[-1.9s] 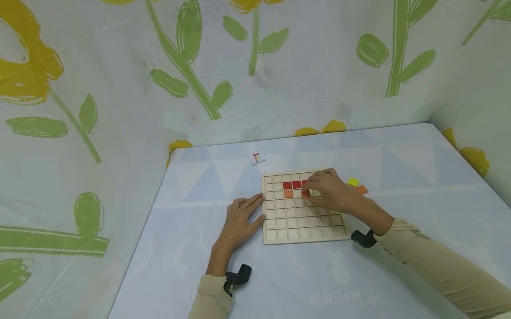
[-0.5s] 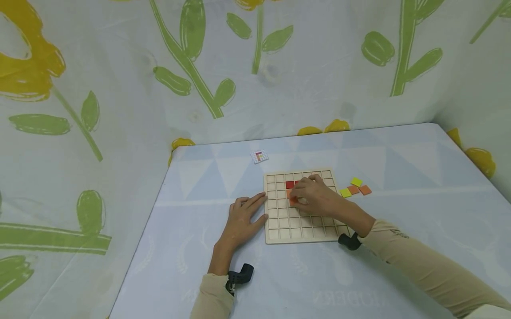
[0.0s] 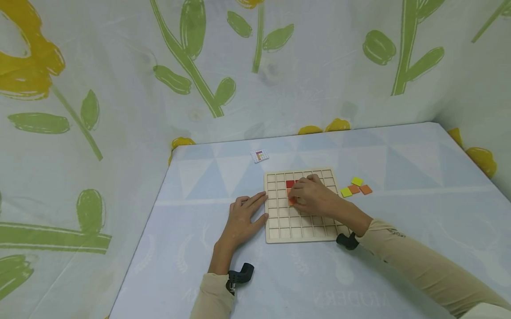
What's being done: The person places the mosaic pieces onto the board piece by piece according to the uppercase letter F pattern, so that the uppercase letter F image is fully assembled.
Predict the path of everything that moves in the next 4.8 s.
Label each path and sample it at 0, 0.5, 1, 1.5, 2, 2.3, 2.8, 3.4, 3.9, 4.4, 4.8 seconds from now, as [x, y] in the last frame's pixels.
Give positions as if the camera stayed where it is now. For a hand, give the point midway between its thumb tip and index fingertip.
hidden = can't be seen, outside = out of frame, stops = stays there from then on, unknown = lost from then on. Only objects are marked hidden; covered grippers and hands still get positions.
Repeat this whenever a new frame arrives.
orange square tile: [366, 190] [366, 190] [366, 190] hidden hidden hidden [368, 190] [366, 191] [363, 191] [353, 193] [342, 196]
right hand: [291, 204] [298, 201] [316, 198] [333, 195] [347, 192] [355, 191] [364, 192] [366, 193] [363, 196] [354, 196] [342, 199]

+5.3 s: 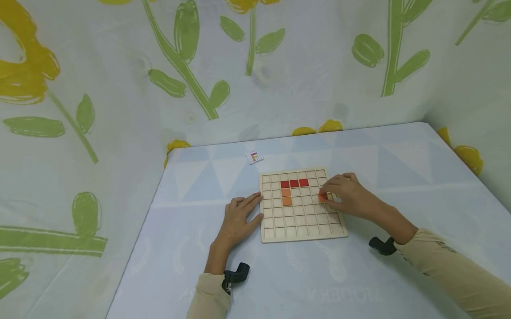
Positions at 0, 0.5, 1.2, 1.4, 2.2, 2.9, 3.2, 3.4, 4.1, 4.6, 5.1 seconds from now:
orange square tile: [323, 198] [312, 201] [299, 205] [295, 207] [289, 209] stops
right hand: [322, 201] [311, 205] [297, 208] [293, 211] [287, 212] [289, 211] [304, 204] [314, 200] [341, 190] [345, 189] [347, 190]

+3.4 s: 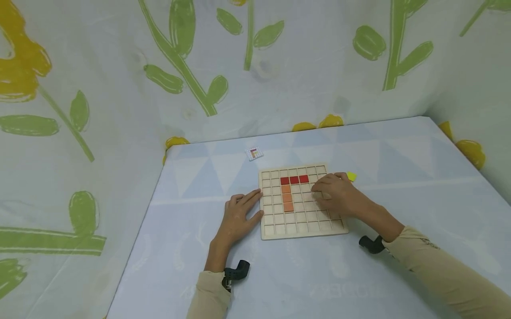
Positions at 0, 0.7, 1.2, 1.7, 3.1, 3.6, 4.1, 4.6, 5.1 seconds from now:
orange square tile: [347, 184] [347, 184] [348, 184] [349, 184] [332, 193] [323, 199] [314, 204] [303, 208] [296, 213]
right hand: [314, 197] [342, 186] [345, 186] [348, 186] [332, 196] [322, 202] [312, 208] [302, 212] [293, 216]

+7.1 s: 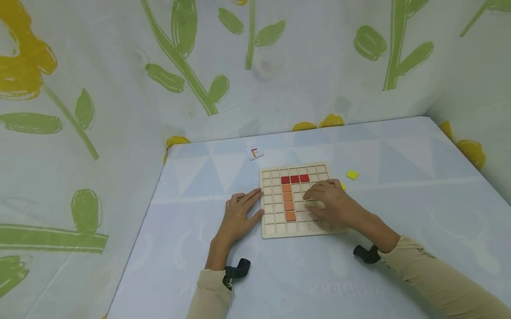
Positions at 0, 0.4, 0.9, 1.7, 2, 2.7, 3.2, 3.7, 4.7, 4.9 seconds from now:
yellow square tile: [343, 185] [343, 185] [343, 185] [343, 185] [343, 185] [340, 188] [341, 187] [337, 187] [316, 190] [313, 192]
right hand: [305, 205] [319, 198] [330, 190] [340, 185] [341, 186] [341, 187] [343, 188] [338, 188] [318, 192] [314, 193]

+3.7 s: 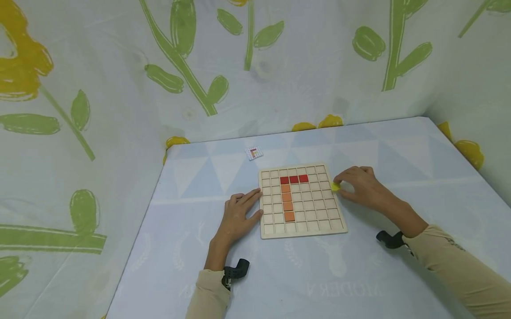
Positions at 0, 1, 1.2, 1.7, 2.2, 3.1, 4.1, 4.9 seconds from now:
yellow square tile: [335, 187] [315, 191] [312, 192] [305, 195] [297, 196] stops
right hand: [337, 188] [317, 193] [313, 194] [306, 196] [298, 197] [300, 196] [315, 190] [341, 177]

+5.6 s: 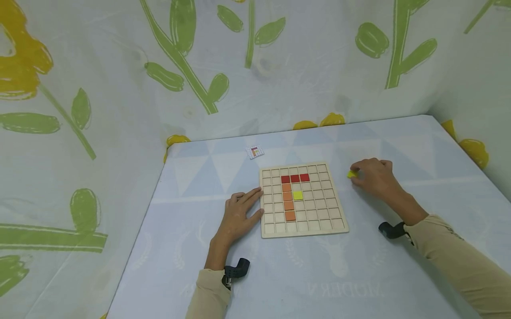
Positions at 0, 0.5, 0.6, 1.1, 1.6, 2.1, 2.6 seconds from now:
yellow square tile: [351, 175] [343, 179] [341, 179] [329, 185] [319, 189] [313, 193] hidden
right hand: [352, 175] [344, 180] [342, 180] [330, 186] [320, 191] [313, 194] unknown

